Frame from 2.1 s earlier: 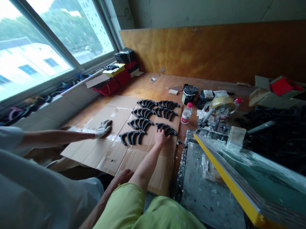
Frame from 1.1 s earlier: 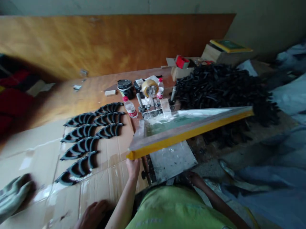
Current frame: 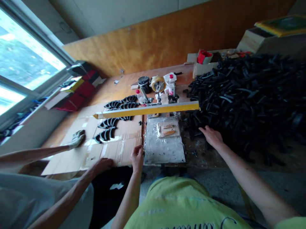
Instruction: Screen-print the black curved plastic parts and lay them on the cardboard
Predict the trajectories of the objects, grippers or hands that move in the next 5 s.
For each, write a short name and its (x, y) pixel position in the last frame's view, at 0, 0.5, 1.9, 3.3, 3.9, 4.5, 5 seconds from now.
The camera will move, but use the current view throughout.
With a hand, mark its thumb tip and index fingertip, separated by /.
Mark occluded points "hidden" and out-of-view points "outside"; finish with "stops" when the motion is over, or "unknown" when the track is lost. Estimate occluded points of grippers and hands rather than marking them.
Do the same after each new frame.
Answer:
screen-printing frame with green mesh: (152, 111) (152, 111) (146, 139) (138, 141) (140, 140) stops
black curved plastic part: (198, 132) (177, 127) hidden hidden hidden hidden hidden
small ink squeegee: hidden hidden hidden (165, 112) (161, 116) (157, 115) (157, 114)
left hand: (142, 147)/(142, 146) (138, 144)/(139, 143) (125, 132)/(130, 134) (134, 138)/(139, 137) stops
right hand: (206, 134)/(200, 129) (179, 129)/(178, 125) unknown

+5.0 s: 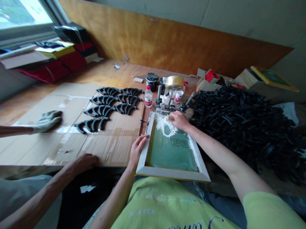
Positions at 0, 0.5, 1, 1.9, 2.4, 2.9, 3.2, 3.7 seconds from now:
clear plastic bottle with red cap: (179, 94) (179, 94) (179, 94) (179, 94) (191, 95) (210, 97) (197, 115) (186, 121)
right hand: (170, 119)/(170, 119) (173, 120)/(173, 118) (174, 120)/(176, 118) (186, 101)/(188, 98) unknown

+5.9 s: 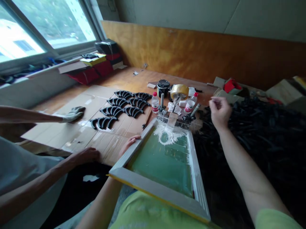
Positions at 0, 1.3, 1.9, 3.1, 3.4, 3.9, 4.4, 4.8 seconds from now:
small ink squeegee: hidden (174, 132) (173, 136) (173, 133) (185, 137) (183, 135) (173, 132) (173, 132)
left hand: (134, 143)/(139, 141) (133, 154)/(138, 148) stops
right hand: (209, 103)/(209, 100) (176, 133)/(173, 132) (175, 135)/(174, 135) (177, 134)/(173, 134) (186, 136)/(182, 136) (186, 135)/(181, 135) (175, 134)/(172, 134) (174, 132)/(173, 133)

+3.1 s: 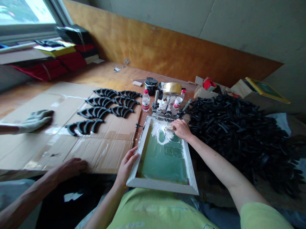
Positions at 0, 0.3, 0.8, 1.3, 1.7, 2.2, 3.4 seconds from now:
small ink squeegee: (171, 127) (181, 130) (180, 128) (170, 127) (170, 126) (168, 127) (166, 125)
right hand: (174, 128)/(171, 128) (182, 129)/(179, 130) (182, 128)/(177, 128) (173, 128)/(170, 128) (172, 127)/(171, 127) (169, 127)/(168, 128) (167, 127)/(167, 126)

